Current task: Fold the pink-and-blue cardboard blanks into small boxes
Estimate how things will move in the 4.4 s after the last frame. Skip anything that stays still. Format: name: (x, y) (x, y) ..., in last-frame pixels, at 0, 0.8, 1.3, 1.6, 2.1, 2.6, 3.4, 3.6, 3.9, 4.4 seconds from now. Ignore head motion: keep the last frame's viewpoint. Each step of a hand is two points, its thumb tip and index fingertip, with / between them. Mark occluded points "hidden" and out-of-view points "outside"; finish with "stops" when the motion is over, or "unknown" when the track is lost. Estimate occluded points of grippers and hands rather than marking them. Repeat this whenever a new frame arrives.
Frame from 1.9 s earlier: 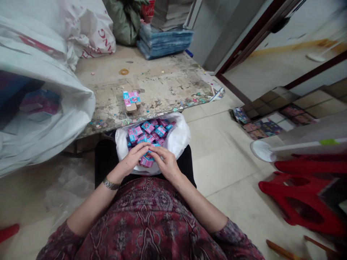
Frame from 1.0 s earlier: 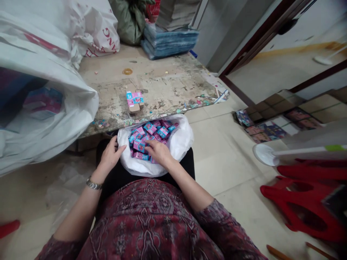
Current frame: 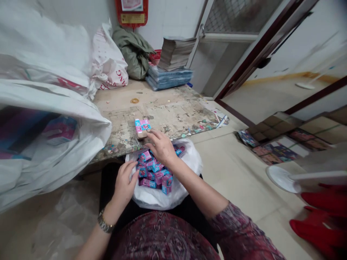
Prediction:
pink-and-blue cardboard box blank: (143, 127) (142, 127) (141, 127) (141, 126) (141, 126) (141, 128) (146, 157) (146, 160) (148, 161) (150, 162)
left hand: (136, 170)/(138, 163) (150, 179)/(155, 175) (150, 179)/(154, 174) (150, 179)/(155, 175) (150, 179)/(154, 174) (140, 157)/(145, 154) (147, 161)/(148, 164) (146, 162)/(148, 167) (148, 165)/(149, 169) (146, 165)/(149, 158)
right hand: (146, 144)/(145, 134) (139, 139)/(142, 130) (139, 136)/(140, 123) (135, 144)/(136, 128) (135, 137)/(139, 131) (143, 132)/(144, 135) (150, 160)/(147, 155) (150, 160)/(149, 159) (151, 161)/(152, 164) (154, 163)/(156, 165)

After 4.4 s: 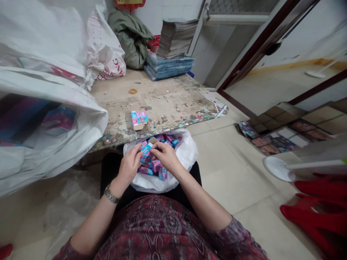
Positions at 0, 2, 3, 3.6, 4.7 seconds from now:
pink-and-blue cardboard box blank: (146, 150) (148, 158) (150, 167) (152, 173) (156, 170)
right hand: (150, 151)/(152, 153) (150, 157)/(149, 147) (153, 160)/(149, 156) (155, 170)/(147, 161) (157, 163)/(153, 160)

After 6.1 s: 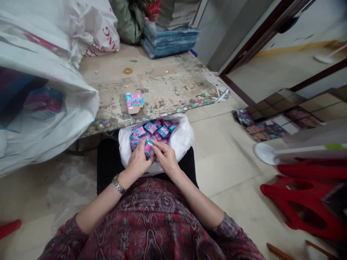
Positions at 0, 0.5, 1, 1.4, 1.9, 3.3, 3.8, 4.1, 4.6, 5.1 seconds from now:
left hand: (153, 156)/(147, 137) (152, 156)/(150, 139) (153, 156)/(150, 138) (153, 154)/(149, 137) (153, 155)/(150, 137) (151, 145)/(150, 137) (144, 138)/(150, 137) (145, 142)/(148, 139) (148, 151)/(151, 140) (148, 155)/(152, 145)
right hand: (152, 146)/(147, 140) (155, 146)/(149, 141) (153, 150)/(148, 142) (150, 151)/(147, 139) (152, 149)/(147, 141) (155, 147)/(153, 139) (155, 148)/(154, 138) (153, 149)/(150, 142) (154, 148)/(155, 144) (154, 153)/(146, 151)

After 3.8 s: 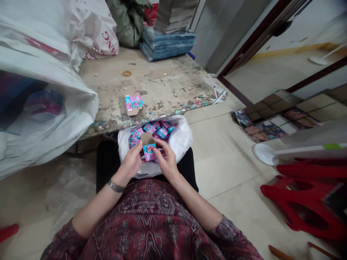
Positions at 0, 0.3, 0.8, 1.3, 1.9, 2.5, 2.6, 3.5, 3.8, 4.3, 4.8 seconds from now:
pink-and-blue cardboard box blank: (149, 148) (147, 150) (149, 152) (149, 156) stops
left hand: (143, 139)/(149, 138) (144, 143)/(147, 140) (147, 152)/(150, 142) (147, 156)/(151, 147) (152, 156)/(153, 145) (153, 157)/(154, 146) (152, 157)/(153, 146) (152, 159)/(154, 148) stops
right hand: (153, 149)/(152, 140) (152, 150)/(148, 143) (153, 149)/(153, 145) (153, 154)/(145, 152) (151, 151)/(147, 150) (152, 152)/(148, 149) (152, 152)/(147, 149) (152, 154)/(147, 151) (152, 152)/(148, 150) (151, 154)/(148, 154) (151, 155)/(148, 155)

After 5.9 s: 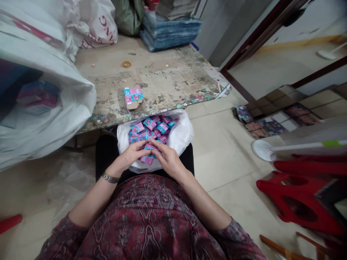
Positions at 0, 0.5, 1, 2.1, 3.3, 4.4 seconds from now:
pink-and-blue cardboard box blank: (149, 151) (148, 149) (151, 147) (152, 149) (152, 147) (155, 138)
left hand: (151, 152)/(155, 142) (150, 149)/(152, 141) (150, 146)/(150, 135) (150, 150)/(150, 142) (150, 143)/(153, 139) (153, 139)/(154, 131)
right hand: (152, 151)/(146, 140) (152, 151)/(145, 144) (156, 147)/(151, 140) (157, 148)/(152, 140) (155, 146)/(152, 141) (161, 136)/(156, 134)

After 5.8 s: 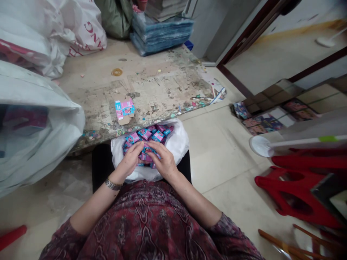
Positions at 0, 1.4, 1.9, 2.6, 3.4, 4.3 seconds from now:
pink-and-blue cardboard box blank: (145, 152) (147, 155) (161, 142) hidden hidden hidden
pink-and-blue cardboard box blank: (125, 110) (125, 110) (125, 110) (125, 110) (124, 112) (132, 135)
left hand: (144, 142)/(149, 143) (144, 148)/(150, 148) (147, 148)/(148, 147) (145, 149)/(145, 147) (139, 149)/(139, 145) (130, 135)/(133, 136)
right hand: (149, 152)/(145, 143) (150, 151)/(147, 149) (164, 139)/(161, 134) (164, 140)/(164, 135) (125, 125)/(121, 119) (133, 156)/(127, 152)

